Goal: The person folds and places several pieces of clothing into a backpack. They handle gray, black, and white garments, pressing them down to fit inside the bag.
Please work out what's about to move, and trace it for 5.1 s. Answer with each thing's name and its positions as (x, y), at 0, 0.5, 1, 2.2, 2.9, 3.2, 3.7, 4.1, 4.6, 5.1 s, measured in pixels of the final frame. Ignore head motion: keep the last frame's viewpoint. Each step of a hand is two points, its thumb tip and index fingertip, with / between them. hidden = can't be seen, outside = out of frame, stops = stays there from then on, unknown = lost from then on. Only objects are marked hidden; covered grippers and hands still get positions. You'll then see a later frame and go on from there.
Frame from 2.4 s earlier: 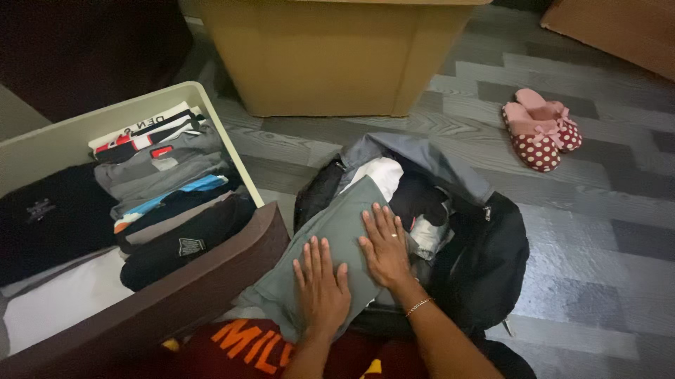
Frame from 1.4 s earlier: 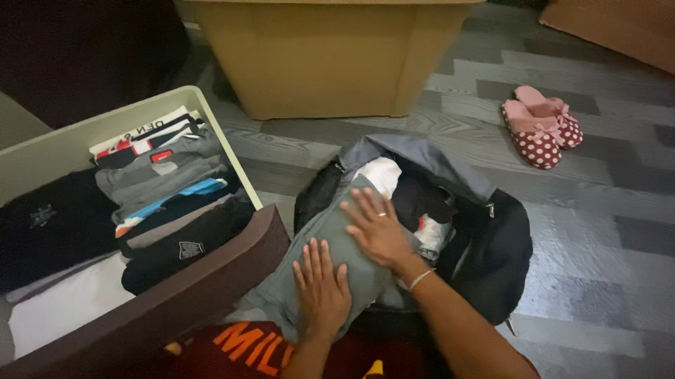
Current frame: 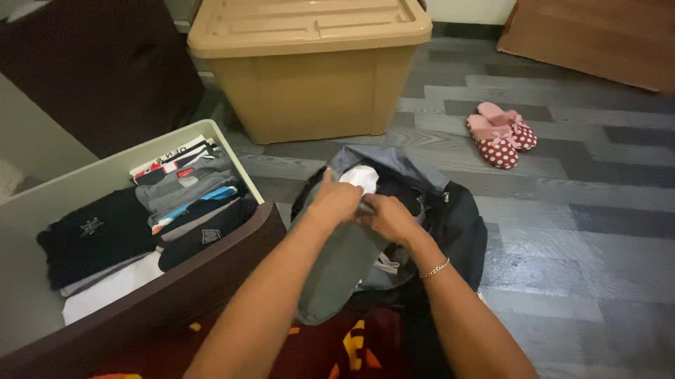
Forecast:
gray-green T-shirt: (340, 261) (349, 193) (389, 149) (345, 230) (358, 219) (355, 222) (349, 228) (349, 229) (345, 226) (354, 223)
left hand: (354, 212)/(355, 197) (345, 151)/(335, 141) (401, 104)/(384, 101) (298, 254)/(298, 259) (342, 248)/(322, 222) (347, 255)/(320, 226) (349, 252)/(319, 225) (350, 252)/(320, 226) (300, 245)/(282, 248) (298, 241)/(296, 244)
right hand: (357, 220)/(358, 202) (390, 232)/(384, 238) (415, 213)/(366, 199) (403, 194)/(402, 192) (304, 239)/(303, 217) (321, 233)/(318, 211) (346, 219)/(346, 197) (361, 208)/(367, 191) (352, 226)/(361, 210) (314, 287)/(320, 245)

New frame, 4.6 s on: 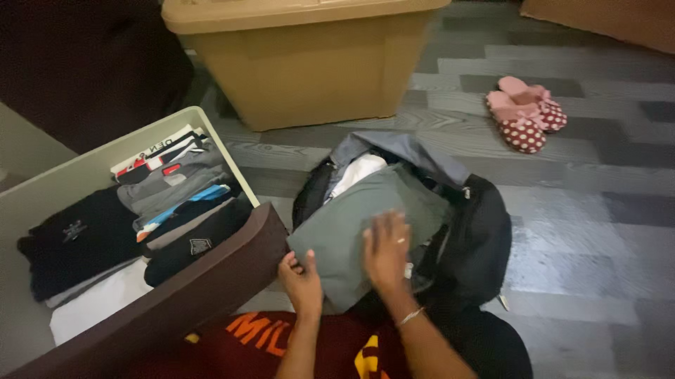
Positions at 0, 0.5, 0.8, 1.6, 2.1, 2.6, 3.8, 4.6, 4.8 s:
gray-green T-shirt: (361, 232) (371, 228) (366, 228) (352, 240) (358, 250) (355, 244) (356, 246) (352, 247) (357, 245)
left hand: (311, 252)/(291, 254) (309, 247)/(307, 250) (301, 256)/(297, 256) (310, 233)/(302, 238) (365, 201)/(354, 204) (369, 244)/(358, 220) (364, 238)/(367, 216) (365, 207)/(370, 184) (361, 228)/(358, 206)
right hand: (368, 233)/(379, 214) (326, 300)/(333, 254) (333, 290)/(330, 257) (343, 280)/(339, 262) (388, 245)/(391, 238) (390, 242)/(393, 240) (372, 240)/(377, 221) stops

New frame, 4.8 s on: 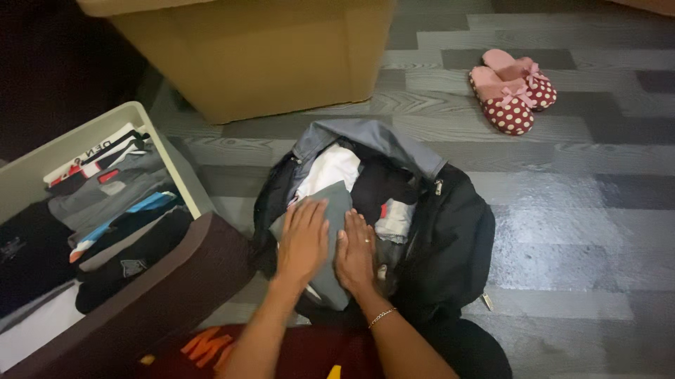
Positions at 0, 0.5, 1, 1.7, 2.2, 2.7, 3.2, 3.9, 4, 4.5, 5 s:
left hand: (327, 224)/(323, 200) (322, 247)/(313, 210) (320, 243)/(308, 214) (285, 234)/(268, 235) (287, 225)/(289, 228) (289, 227)/(291, 231) (323, 228)/(319, 206) (326, 233)/(332, 210) (326, 232)/(332, 209) (329, 238)/(331, 209) (323, 233)/(328, 208)
right hand: (343, 232)/(350, 212) (314, 225)/(317, 202) (335, 236)/(345, 214) (325, 247)/(331, 223) (291, 240)/(295, 210) (321, 212)/(336, 189) (319, 235)/(337, 207) (324, 246)/(350, 221) (324, 248)/(354, 223) (345, 266)/(372, 249) (326, 226)/(340, 207)

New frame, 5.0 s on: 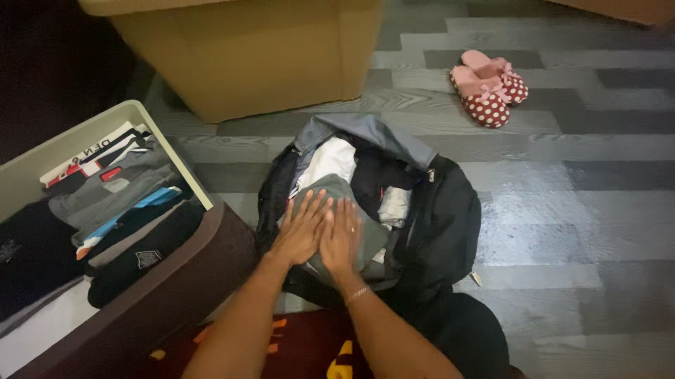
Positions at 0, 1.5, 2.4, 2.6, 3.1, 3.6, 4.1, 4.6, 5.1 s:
gray-green T-shirt: (335, 225) (330, 222) (339, 213) (344, 213) (346, 215) (334, 222) (243, 223) (61, 239) outside
left hand: (324, 224)/(328, 200) (305, 251)/(287, 237) (311, 229)/(328, 228) (306, 232)/(335, 225) (324, 219)/(323, 198) (296, 224)/(318, 210) (221, 231)/(229, 203) (41, 258)/(33, 210) outside
right hand: (328, 216)/(340, 199) (326, 263)/(346, 234) (341, 231)/(349, 214) (332, 234)/(354, 210) (363, 208)/(352, 202) (373, 191)/(350, 191) (265, 199)/(261, 168) (121, 203)/(155, 130) outside/(48, 230)

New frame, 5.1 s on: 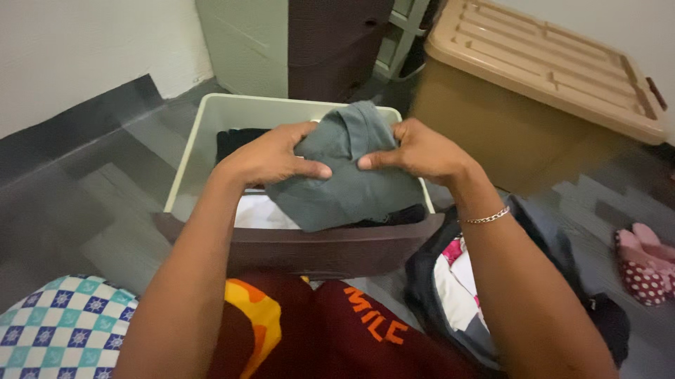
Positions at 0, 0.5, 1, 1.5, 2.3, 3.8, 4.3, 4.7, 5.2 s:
gray-green T-shirt: (346, 174) (305, 120) (246, 126) (250, 149) (242, 160) (264, 160) stops
left hand: (327, 174)/(327, 132) (257, 138)/(250, 124) (218, 110)/(207, 113) (223, 131)/(208, 133) (235, 135)/(224, 117) (258, 139)/(252, 143) (324, 164)/(327, 169) (365, 184)/(365, 186) (427, 207)/(418, 202)
right hand: (365, 169)/(383, 167) (314, 107)/(318, 98) (273, 109)/(282, 107) (274, 137)/(287, 132) (245, 155)/(249, 131) (281, 156)/(291, 150) (344, 177)/(343, 172) (383, 194)/(379, 185) (443, 219)/(437, 207)

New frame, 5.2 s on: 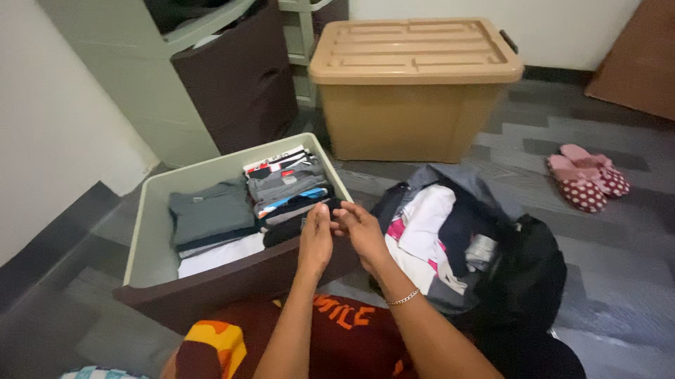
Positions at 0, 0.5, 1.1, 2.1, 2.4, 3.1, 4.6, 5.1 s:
black garment: (458, 230) (458, 230) (458, 230) (458, 230) (458, 230) (450, 241) (425, 211) (458, 239)
left hand: (322, 207)/(325, 206) (373, 219)/(370, 216) (403, 259)/(391, 249) (421, 269)/(411, 253) (462, 270)/(455, 259) (491, 270)/(486, 269) (430, 185)/(424, 173) (491, 233)/(480, 216)
right hand: (343, 212)/(341, 205) (391, 221)/(385, 214) (435, 250)/(429, 246) (464, 276)/(476, 267) (498, 267)/(484, 268) (505, 270)/(496, 266) (484, 257)/(469, 252) (499, 245)/(470, 235)

